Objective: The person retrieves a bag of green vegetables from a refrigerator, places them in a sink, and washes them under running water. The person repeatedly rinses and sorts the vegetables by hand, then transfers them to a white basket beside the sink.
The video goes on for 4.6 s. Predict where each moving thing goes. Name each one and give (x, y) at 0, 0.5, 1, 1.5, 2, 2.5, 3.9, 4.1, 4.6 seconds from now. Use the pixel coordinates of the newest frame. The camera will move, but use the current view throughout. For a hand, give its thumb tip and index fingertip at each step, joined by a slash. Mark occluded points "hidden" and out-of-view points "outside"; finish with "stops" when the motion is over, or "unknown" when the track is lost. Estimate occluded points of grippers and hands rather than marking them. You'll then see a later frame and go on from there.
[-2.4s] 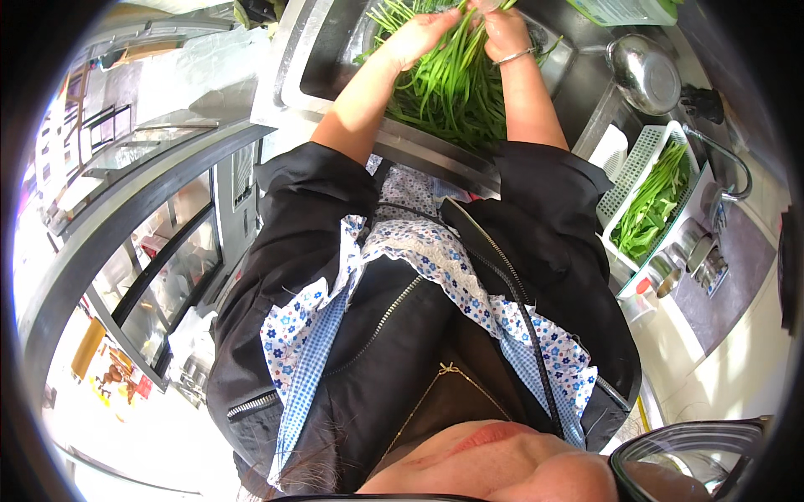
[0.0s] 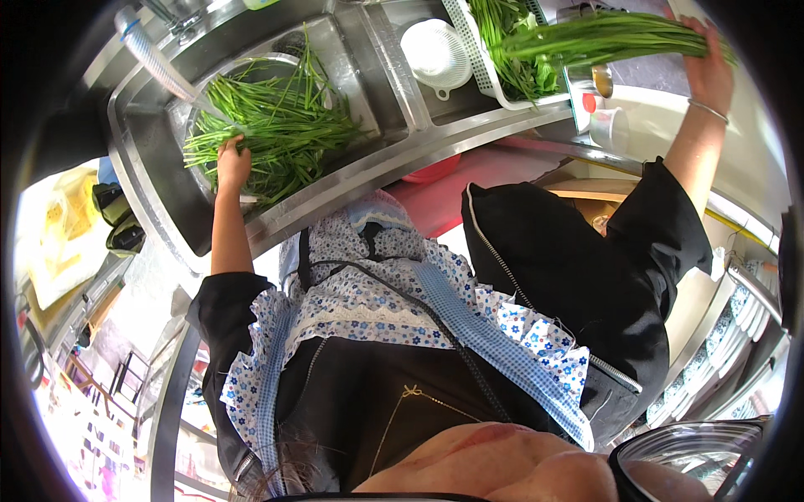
bunch of green chives: (609, 39) (508, 35) (511, 51) stops
bunch of green chives: (258, 125) (258, 125) (258, 125) (258, 125) (258, 125) (258, 125) (268, 145) stops
left hand: (245, 150)/(240, 137) (244, 169)/(239, 155) (257, 156)/(255, 142) (253, 159)/(251, 145) (225, 152)/(227, 139) (195, 190)/(194, 176) (213, 139)/(229, 127) (220, 144)/(234, 134) (224, 147)/(233, 136)

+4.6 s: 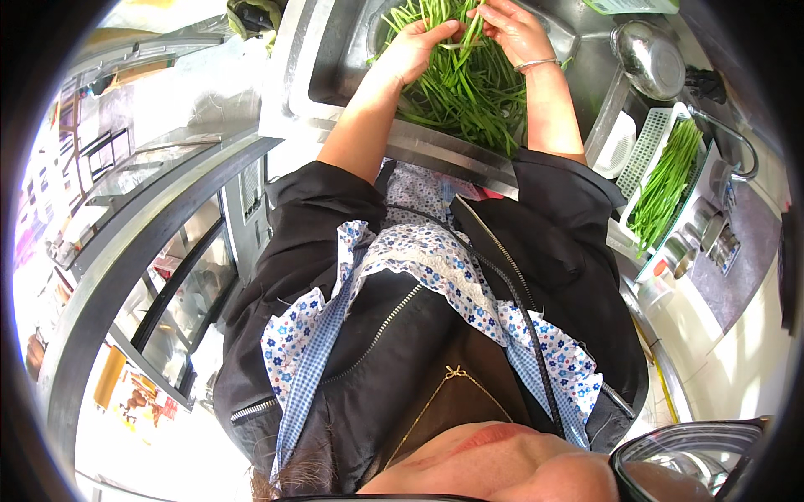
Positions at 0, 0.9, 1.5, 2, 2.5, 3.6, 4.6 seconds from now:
left hand: (453, 26)/(465, 27) (451, 11)/(459, 12) (445, 12)/(452, 20) (462, 20)/(461, 17) (454, 17)/(461, 10) (476, 46)/(477, 50) (468, 53)/(469, 51)
right hand: (483, 7)/(474, 4) outside/(464, 4) outside outside outside (493, 34)/(492, 38) (488, 34)/(486, 30)

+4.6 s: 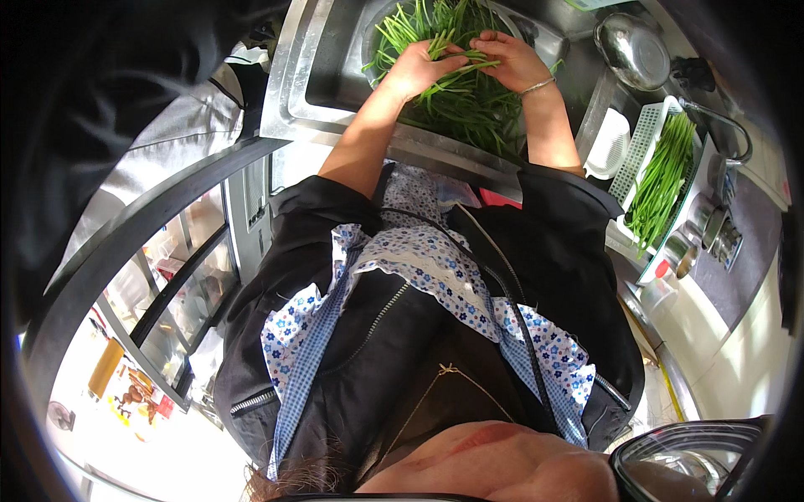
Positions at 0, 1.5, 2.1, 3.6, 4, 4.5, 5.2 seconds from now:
bunch of green chives: (450, 69) (447, 73) (447, 70) (447, 54) (448, 56) (434, 63) (441, 62)
left hand: (463, 61)/(463, 58) (451, 46)/(467, 54) (441, 41)/(454, 45) (455, 19)/(462, 20) (456, 19)/(463, 19) (423, 28)/(431, 27) (449, 33)/(458, 33)
right hand: (482, 41)/(480, 37) (490, 66)/(488, 68) (518, 29)/(501, 23) outside outside (429, 18)/(452, 26) (480, 2)/(476, 2)

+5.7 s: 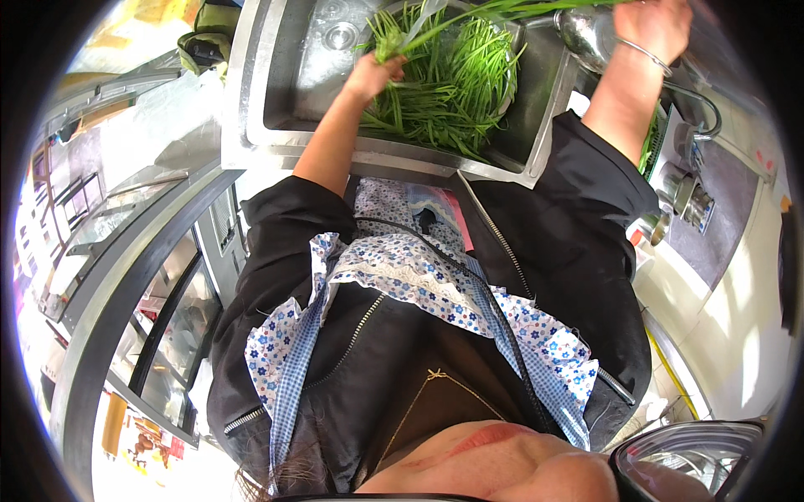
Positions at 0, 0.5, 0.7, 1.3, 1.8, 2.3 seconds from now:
bunch of green chives: (402, 82) (420, 69) (416, 73) (413, 71) (422, 76) (392, 91)
a few long chive stalks: (546, 8) (445, 62) (443, 65) (439, 67) (460, 39) (574, 57)
left hand: (406, 58)/(406, 61) (418, 30)/(436, 34) (416, 30)/(428, 30) (403, 26)/(417, 27) (417, 47)/(417, 51) (374, 41)/(376, 38)

